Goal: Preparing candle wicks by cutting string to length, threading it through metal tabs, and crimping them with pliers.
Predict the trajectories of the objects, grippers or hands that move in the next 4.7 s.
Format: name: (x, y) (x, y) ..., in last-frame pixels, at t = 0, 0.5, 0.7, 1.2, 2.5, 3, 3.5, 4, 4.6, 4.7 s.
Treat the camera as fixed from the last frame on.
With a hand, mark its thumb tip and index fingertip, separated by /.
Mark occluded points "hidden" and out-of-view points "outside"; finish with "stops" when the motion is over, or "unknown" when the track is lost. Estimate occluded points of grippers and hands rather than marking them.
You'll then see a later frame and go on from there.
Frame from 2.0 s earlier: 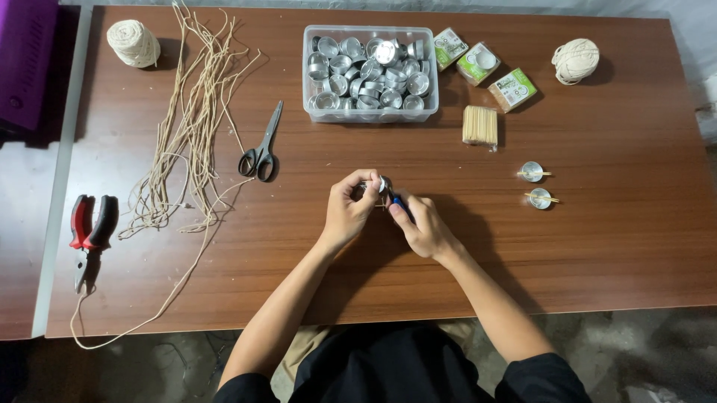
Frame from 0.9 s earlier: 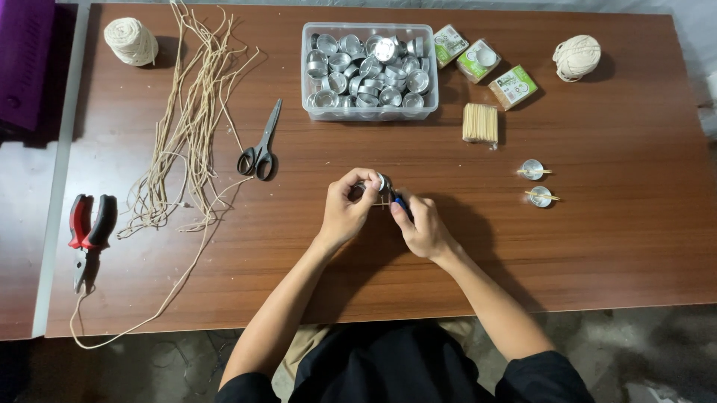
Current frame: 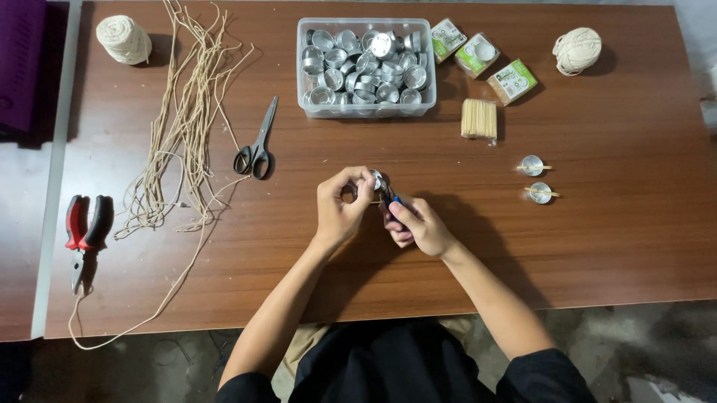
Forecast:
blue-handled wire cutters: (393, 201) (395, 207) (394, 207) (391, 207) (403, 186) (402, 186) (407, 193) (405, 201) stops
left hand: (372, 181)/(373, 181) (372, 178)/(373, 178) (373, 177)/(374, 176) (372, 176)/(372, 173) (367, 175)/(368, 172) (368, 177)/(367, 173) (380, 182)/(380, 180) stops
right hand: (391, 202)/(386, 219) (399, 196)/(383, 216) (400, 197)/(381, 218) (391, 201)/(378, 217) (397, 185)/(406, 171) (401, 185)/(407, 173) (410, 188)/(413, 188) (390, 207)/(402, 202) (382, 201)/(400, 224) (384, 203)/(399, 228)

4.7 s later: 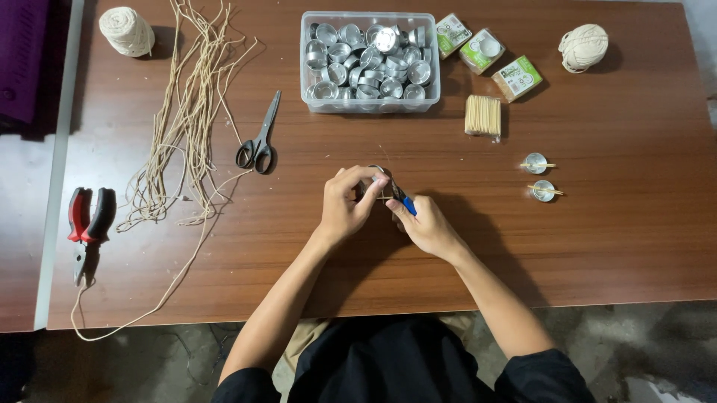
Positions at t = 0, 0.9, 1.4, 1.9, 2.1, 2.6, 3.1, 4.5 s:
blue-handled wire cutters: (406, 201) (423, 187) (428, 180) (429, 179) (427, 180) (417, 191) (416, 190) (455, 163)
small coil of thin wire: (362, 188) (305, 172) (197, 194) (193, 193) stops
left hand: (385, 181)/(385, 179) (317, 161)/(320, 160) (211, 191)/(201, 174) (195, 184)/(172, 166) (209, 168)/(201, 160) (372, 171)/(366, 168) (361, 177)/(354, 179) (353, 174)/(361, 176)
right hand: (386, 198)/(401, 224) (408, 185)/(419, 204) (418, 179)/(433, 192) (420, 179)/(438, 191) (419, 181)/(435, 190) (420, 196)/(423, 187) (409, 197)/(420, 187) (393, 182)/(393, 174)

